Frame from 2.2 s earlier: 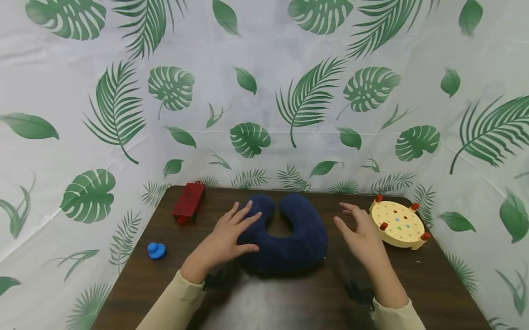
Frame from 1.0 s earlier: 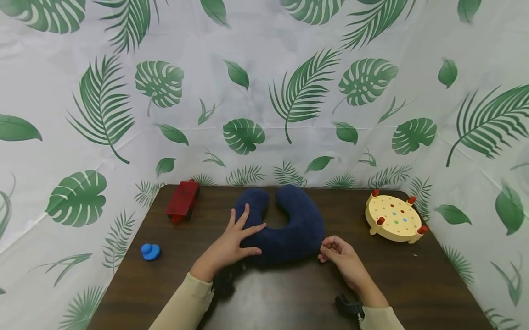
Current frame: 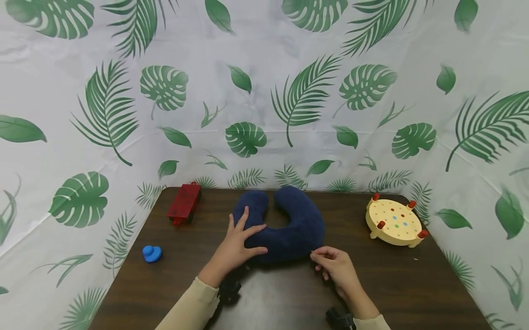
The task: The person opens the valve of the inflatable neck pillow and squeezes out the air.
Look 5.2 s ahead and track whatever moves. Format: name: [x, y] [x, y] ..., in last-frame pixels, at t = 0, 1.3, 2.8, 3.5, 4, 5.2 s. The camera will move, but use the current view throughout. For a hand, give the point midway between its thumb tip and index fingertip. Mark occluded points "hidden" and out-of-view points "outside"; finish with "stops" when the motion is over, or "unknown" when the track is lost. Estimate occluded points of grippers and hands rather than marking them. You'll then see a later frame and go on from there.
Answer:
left hand: [269, 237] [260, 230] [258, 230] [270, 251] [271, 245] [271, 237]
right hand: [313, 254] [277, 259] [267, 247] [288, 249] [290, 247] [289, 236]

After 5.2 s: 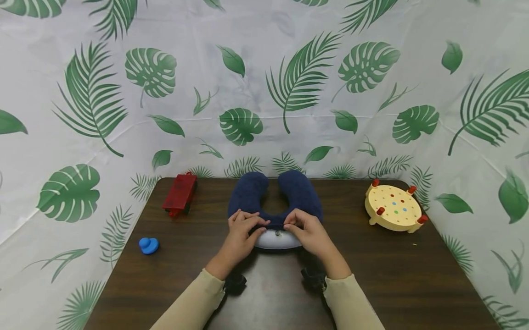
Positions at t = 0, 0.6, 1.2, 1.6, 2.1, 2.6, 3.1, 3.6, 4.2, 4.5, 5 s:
right hand: [287, 226] [283, 228] [280, 234] [281, 236] [283, 236] [287, 232] [284, 228] [280, 229] [279, 227] [278, 227] [277, 231]

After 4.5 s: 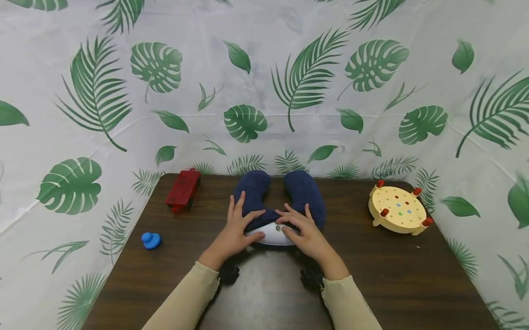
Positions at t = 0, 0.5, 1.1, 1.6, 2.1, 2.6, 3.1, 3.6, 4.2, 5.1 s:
right hand: [280, 226] [279, 230] [281, 229] [281, 224] [281, 225] [278, 226] [278, 228] [278, 229] [278, 232] [275, 238]

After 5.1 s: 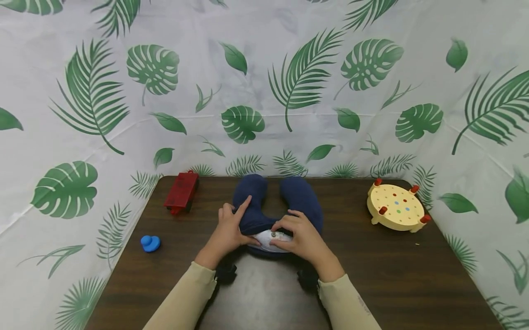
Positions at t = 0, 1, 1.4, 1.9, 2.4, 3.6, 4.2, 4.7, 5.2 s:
left hand: [259, 220] [256, 214] [259, 213] [261, 225] [265, 229] stops

